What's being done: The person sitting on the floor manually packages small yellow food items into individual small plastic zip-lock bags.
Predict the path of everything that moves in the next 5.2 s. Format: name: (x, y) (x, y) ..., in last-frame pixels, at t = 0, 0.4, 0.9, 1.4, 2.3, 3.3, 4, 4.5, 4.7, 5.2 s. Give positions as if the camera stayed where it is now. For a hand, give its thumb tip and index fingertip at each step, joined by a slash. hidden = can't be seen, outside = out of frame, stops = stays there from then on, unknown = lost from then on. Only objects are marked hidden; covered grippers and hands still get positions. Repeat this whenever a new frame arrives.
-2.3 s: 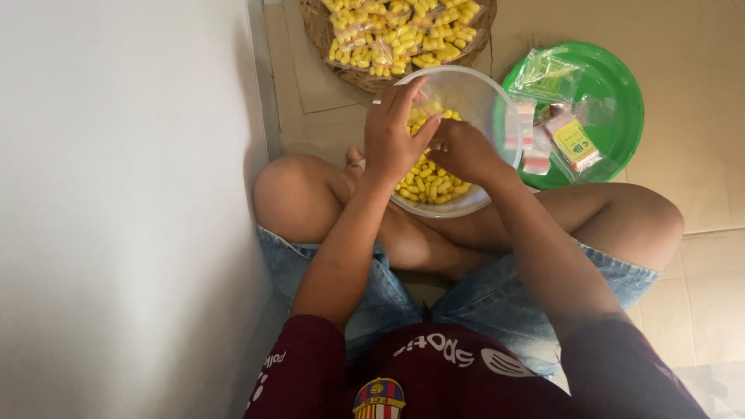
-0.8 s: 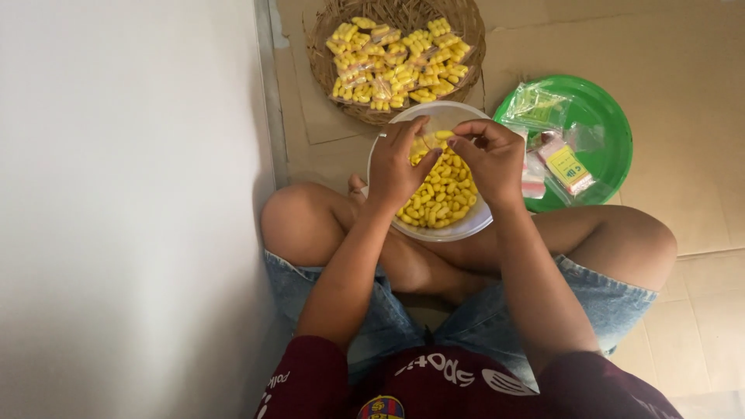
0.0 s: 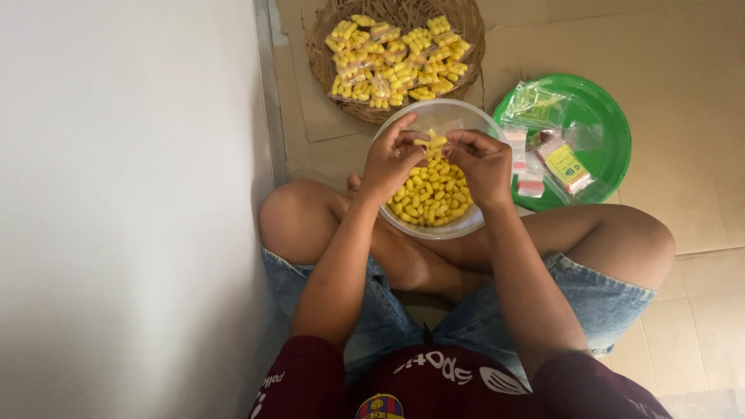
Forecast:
small clear zip-lock bag: (431, 144) (433, 143) (430, 141) (428, 143) (432, 150) (435, 146) (434, 153) (438, 158) (439, 157) (433, 152)
left hand: (421, 150)/(413, 115) (421, 147)/(422, 125) (429, 154)/(422, 120) (432, 157)/(427, 122) (427, 142)/(429, 145) (429, 152)/(423, 135) (431, 149)/(431, 145) (428, 159)/(433, 154) (439, 158)/(439, 157) (432, 172)/(433, 149)
right hand: (444, 152)/(451, 138) (440, 156)/(445, 140) (442, 152)/(452, 141) (446, 151)/(434, 139) (446, 152)/(436, 143) (449, 147)/(448, 139) (446, 142)/(437, 143) stops

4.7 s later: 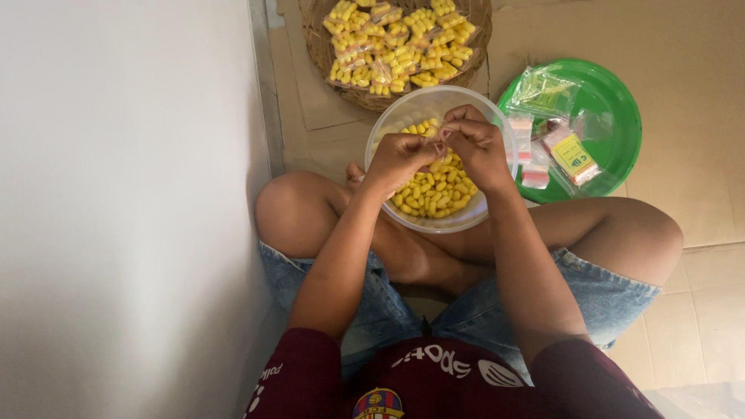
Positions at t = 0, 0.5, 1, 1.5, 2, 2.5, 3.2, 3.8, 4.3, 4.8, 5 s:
small clear zip-lock bag: (440, 149) (433, 144) (421, 140) (420, 145) (419, 141) (420, 134) (412, 132) (416, 133) (419, 135) stops
left hand: (440, 150)/(439, 149) (432, 165)/(434, 141) (433, 144)/(429, 105) (427, 148)/(439, 113) (436, 143)/(435, 111) (439, 139)/(423, 107) (436, 139)/(419, 105) (440, 133)/(423, 101) (439, 141)/(424, 107) (439, 145)/(432, 113) (441, 147)/(434, 115)
right hand: (443, 132)/(438, 141) (445, 136)/(439, 140) (425, 146)/(418, 135) (424, 147)/(416, 127) (426, 144)/(419, 135) (454, 156)/(445, 154) (419, 176)/(416, 174) (442, 196)/(435, 190) (460, 157)/(465, 139) (439, 146)/(443, 135) (436, 151)/(434, 136)

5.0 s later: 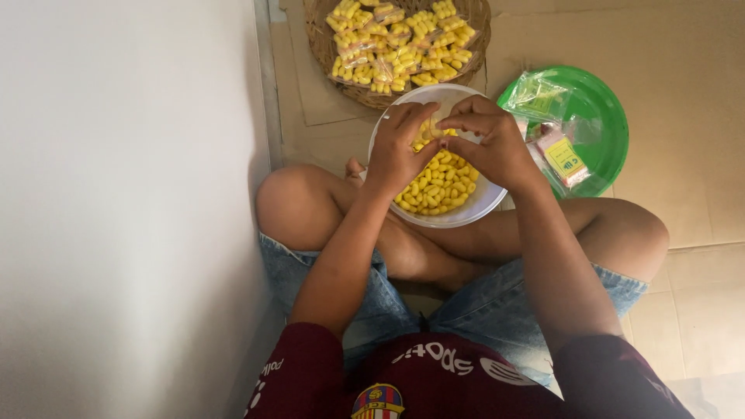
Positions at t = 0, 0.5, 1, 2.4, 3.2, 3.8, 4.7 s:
left hand: (446, 139)/(440, 107) (441, 144)/(432, 108) (428, 131)/(431, 128) (428, 128)/(433, 127) (445, 139)/(443, 104) (445, 136)/(442, 101) (453, 140)/(448, 103)
right hand: (441, 144)/(440, 128) (451, 135)/(447, 122) (452, 147)/(446, 128) (453, 143)/(452, 140) (449, 140)/(443, 134) (445, 139)/(436, 124) (444, 188)/(438, 177)

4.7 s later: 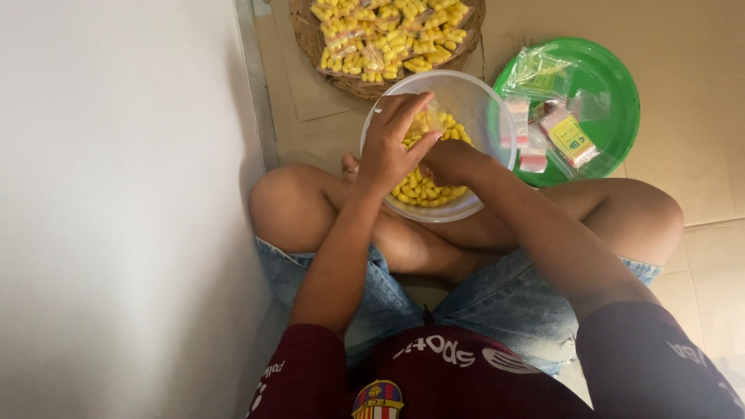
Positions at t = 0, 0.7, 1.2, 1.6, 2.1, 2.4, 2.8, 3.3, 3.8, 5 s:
yellow snack piece: hidden hidden (463, 117) (434, 116) hidden hidden hidden hidden hidden hidden
left hand: (443, 131)/(435, 94) (439, 130)/(432, 93) (436, 128)/(428, 93) (436, 130)/(430, 95) (436, 133)/(429, 99) (435, 134)/(431, 101) (435, 136)/(433, 103) (432, 132)/(428, 95) (417, 134)/(421, 105) (416, 120)/(419, 115)
right hand: (440, 180)/(433, 169) (429, 178)/(426, 163) (480, 128)/(471, 114) (437, 123)/(435, 108) (442, 113)/(433, 108) (439, 120)/(432, 111) (439, 121)/(433, 115) (431, 130)/(432, 115) (447, 121)/(443, 112) (441, 121)/(443, 110)

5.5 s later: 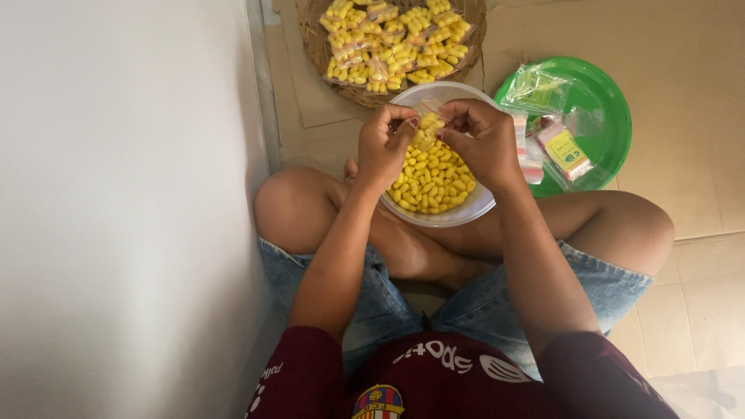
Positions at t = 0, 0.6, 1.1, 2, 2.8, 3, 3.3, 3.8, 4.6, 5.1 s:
left hand: (413, 122)/(416, 115) (415, 123)/(418, 119) (407, 120)/(402, 92) (436, 126)/(423, 91) (441, 127)/(424, 91) stops
right hand: (437, 135)/(442, 115) (446, 124)/(446, 117) (441, 126)/(437, 123) (468, 110)/(464, 100) (459, 152)/(458, 146) (456, 154)/(459, 144) (464, 148)/(463, 146) (462, 151)/(461, 150) (439, 164)/(439, 163) (432, 164)/(436, 159)

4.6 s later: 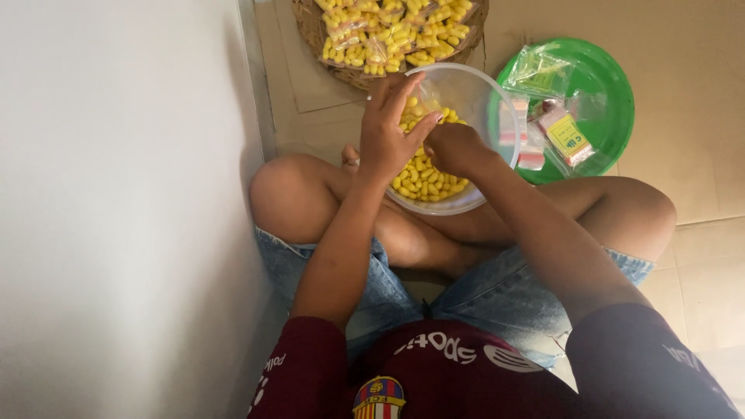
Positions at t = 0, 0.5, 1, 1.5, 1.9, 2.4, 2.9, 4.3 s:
left hand: (436, 116)/(423, 75) (442, 117)/(426, 78) (443, 123)/(427, 84) (437, 125)/(428, 85) (440, 124)/(426, 86) (439, 119)/(429, 84) (426, 126)/(424, 82) (416, 117)/(415, 108)
right hand: (438, 154)/(438, 153) (432, 153)/(435, 149) (448, 116)/(442, 103) (444, 113)/(431, 98) (444, 109)/(442, 102) (426, 110)/(431, 105) (435, 116)/(438, 105) (448, 114)/(444, 101)

